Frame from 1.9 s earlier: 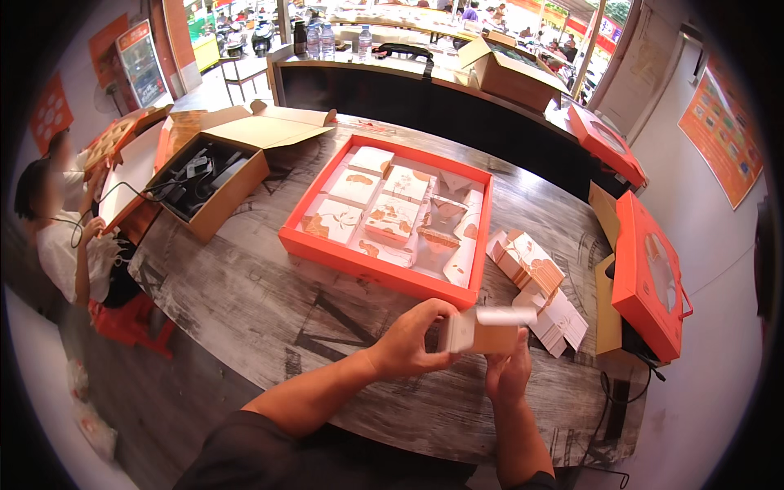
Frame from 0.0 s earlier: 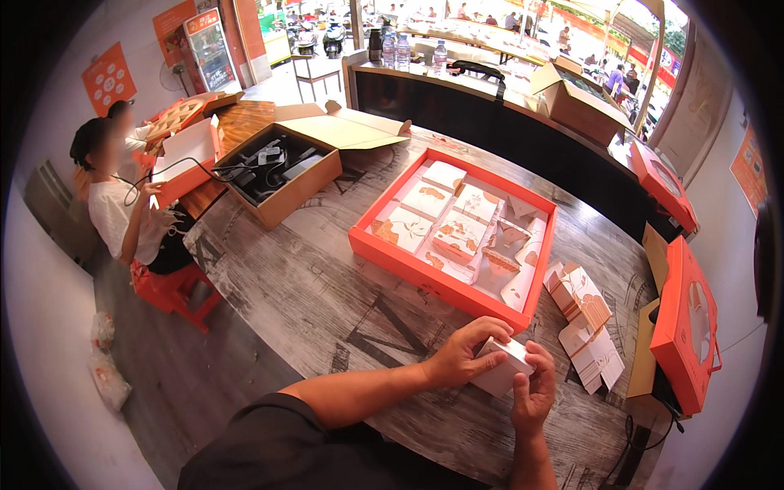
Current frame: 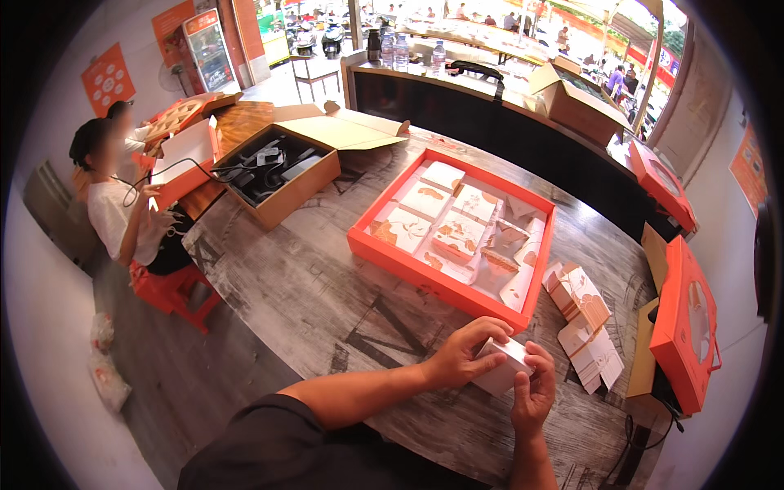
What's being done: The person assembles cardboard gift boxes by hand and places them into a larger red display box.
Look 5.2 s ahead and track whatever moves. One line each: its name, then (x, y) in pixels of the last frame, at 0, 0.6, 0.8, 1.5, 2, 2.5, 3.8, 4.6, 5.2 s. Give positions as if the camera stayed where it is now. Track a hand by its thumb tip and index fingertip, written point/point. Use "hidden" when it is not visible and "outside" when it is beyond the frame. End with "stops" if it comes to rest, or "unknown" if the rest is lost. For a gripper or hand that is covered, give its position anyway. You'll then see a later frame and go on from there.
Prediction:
small white patterned carton: (502, 365) (507, 360) (504, 360) (506, 347) (506, 343) (501, 360) (520, 214) (525, 221) (521, 224)
left hand: (503, 361)/(505, 341) (501, 364)/(498, 350) (497, 364)/(496, 350) (486, 350)/(491, 332) (488, 349)/(489, 324) (474, 385)/(479, 355) (504, 218)/(517, 202) (520, 236)/(528, 207) (541, 241)/(545, 210)
right hand: (519, 373)/(526, 361) (519, 372)/(524, 367) (516, 373)/(522, 368) (502, 375)/(530, 341) (504, 373)/(523, 337) (511, 375)/(516, 352) (487, 377)/(509, 343) (472, 388)/(493, 346) (469, 385)/(494, 347)

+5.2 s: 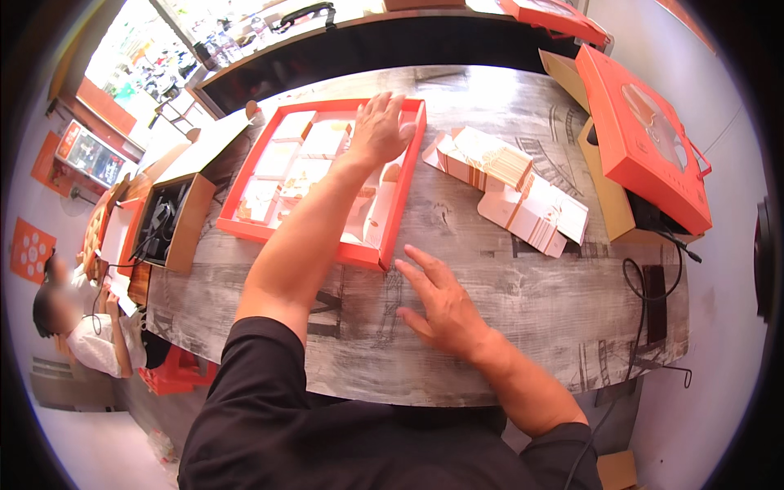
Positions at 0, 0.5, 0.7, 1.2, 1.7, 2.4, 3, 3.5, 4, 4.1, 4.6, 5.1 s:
small white carton with orange stripes: (480, 159) (499, 162) (494, 142) (367, 210) (393, 282) (391, 307) (397, 309) (393, 309) (392, 314) stops
left hand: (418, 128)/(406, 96) (478, 169)/(506, 142) (476, 142)/(493, 113) (349, 240)/(341, 196) (366, 288)/(357, 224) (387, 297)/(381, 271) (395, 308)/(382, 250) (394, 298)/(387, 255) (388, 297)/(392, 264) stops
right hand: (406, 312)/(403, 263) (407, 305)/(407, 261) (409, 300)/(409, 257) (451, 275)/(462, 245) (442, 292)/(434, 247) (424, 296)/(425, 269) (437, 285)/(442, 272) (435, 282)/(442, 276) (434, 286)/(437, 278) stops

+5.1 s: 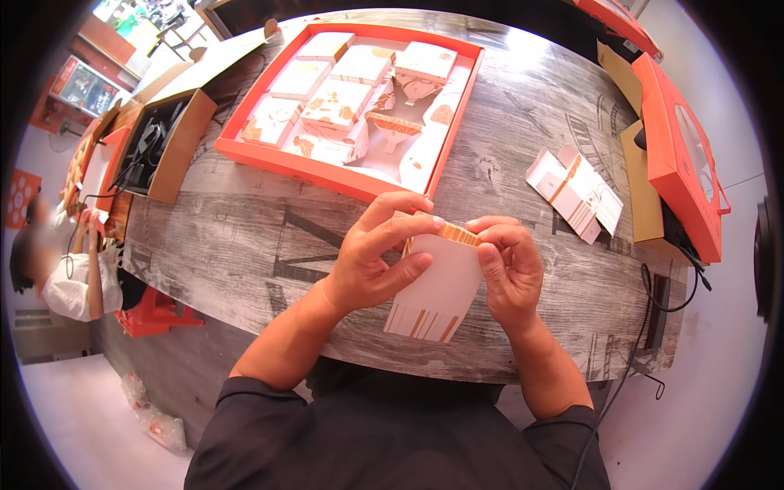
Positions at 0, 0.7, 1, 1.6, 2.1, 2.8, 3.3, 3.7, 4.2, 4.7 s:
small white carton with orange stripes: (435, 282) (433, 284) (434, 283) (481, 270) (456, 246) (449, 239) (446, 243) (446, 244) (446, 247) (442, 257)
left hand: (431, 257)/(437, 223) (428, 254)/(436, 223) (428, 251)/(434, 214) (427, 275)/(442, 222) (421, 264)/(435, 216) (424, 251)/(419, 221) (423, 264)/(420, 237) (421, 261)/(416, 243) (422, 271)/(414, 254) (417, 273)/(409, 250)
right hand: (481, 247)/(481, 238) (468, 253)/(472, 242) (470, 251)/(473, 236) (507, 220)/(479, 223) (477, 260)/(482, 220) (466, 257)/(479, 223) (459, 262)/(475, 236) (457, 266)/(475, 250) (458, 276)/(474, 252) (459, 280)/(465, 262)

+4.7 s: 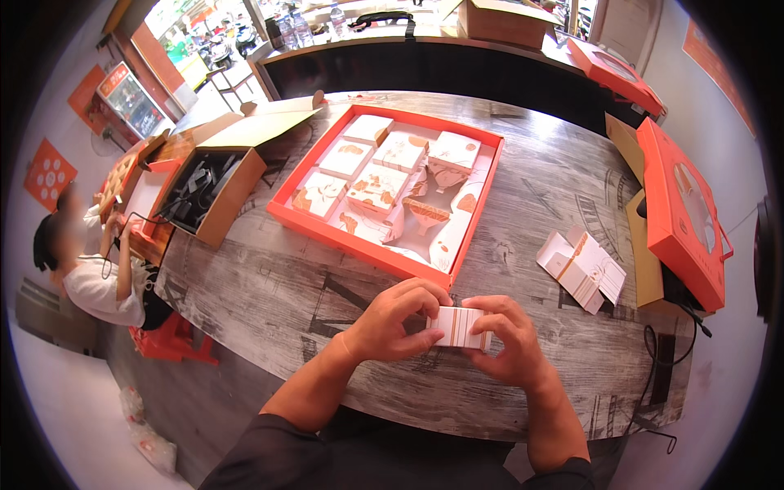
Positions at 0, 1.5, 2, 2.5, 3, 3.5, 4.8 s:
small white carton with orange stripes: (459, 327) (435, 167) (435, 191) (437, 220) (430, 226) (437, 182) (439, 189)
left hand: (438, 340)/(432, 321) (428, 193)/(434, 135) (420, 205)/(410, 164) (392, 241)/(402, 213) (410, 206)/(461, 216) (418, 197)/(442, 143) (431, 233)/(440, 189)
right hand: (473, 348)/(479, 332) (450, 348)/(472, 293) (449, 346)/(473, 291) (449, 345)/(474, 290) (451, 344)/(474, 288) (449, 345)/(468, 292) (476, 316)/(502, 271)

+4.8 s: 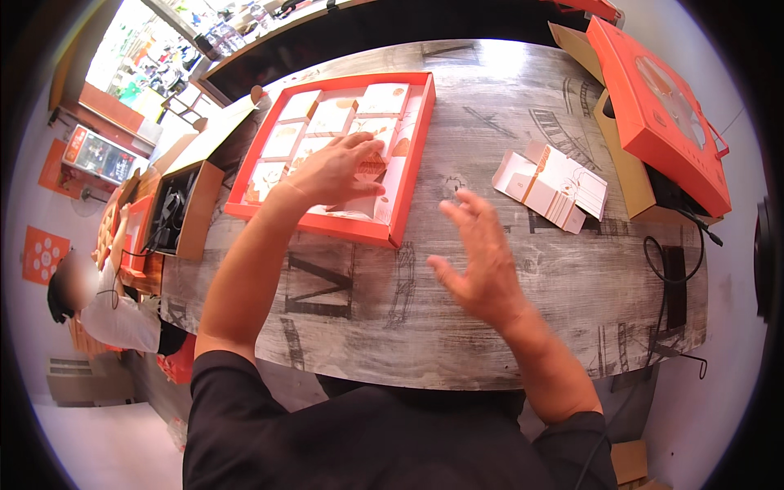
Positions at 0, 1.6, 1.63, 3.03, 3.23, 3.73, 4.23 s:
small white carton with orange stripes: (374, 141) (374, 119) stops
small white carton with gold line pattern: (551, 186) (519, 196) (521, 189) (393, 282) (397, 289) (397, 293) (390, 299)
left hand: (379, 186)/(378, 141) (435, 241)/(427, 199) (427, 239)/(422, 198) (383, 286)/(381, 232) (388, 282)/(391, 249) (386, 269)/(379, 236) (403, 266)/(400, 243)
right hand: (436, 260)/(449, 206) (551, 185)/(550, 172) (561, 178)/(556, 166) (441, 288)/(441, 236) (440, 286)/(438, 255) (441, 277)/(448, 237) (431, 282)/(441, 257)

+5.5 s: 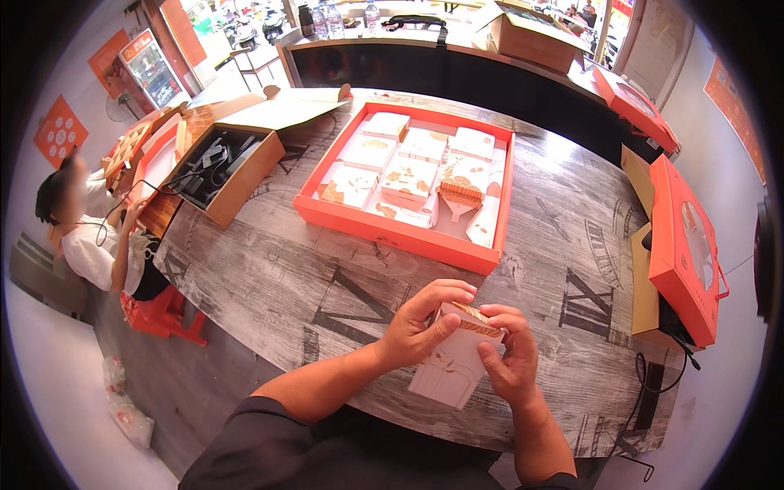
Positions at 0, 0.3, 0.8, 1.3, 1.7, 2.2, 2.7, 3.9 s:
small white carton with gold line pattern: (457, 355) (463, 365) (490, 354) (485, 302) (474, 327) (469, 332) (463, 330) (463, 334)
left hand: (459, 318)/(468, 302) (465, 328)/(476, 315) (450, 349)/(490, 316) (462, 324)/(462, 274) (458, 324)/(462, 304) (454, 313)/(459, 275) (452, 315)/(463, 295) (449, 326)/(454, 309)
right hand: (478, 345)/(490, 323) (489, 338)/(492, 320) (512, 314)/(502, 305) (509, 323)/(514, 283) (491, 337)/(492, 316) (492, 336)/(509, 306) (479, 339)/(491, 318) (475, 347)/(489, 338)

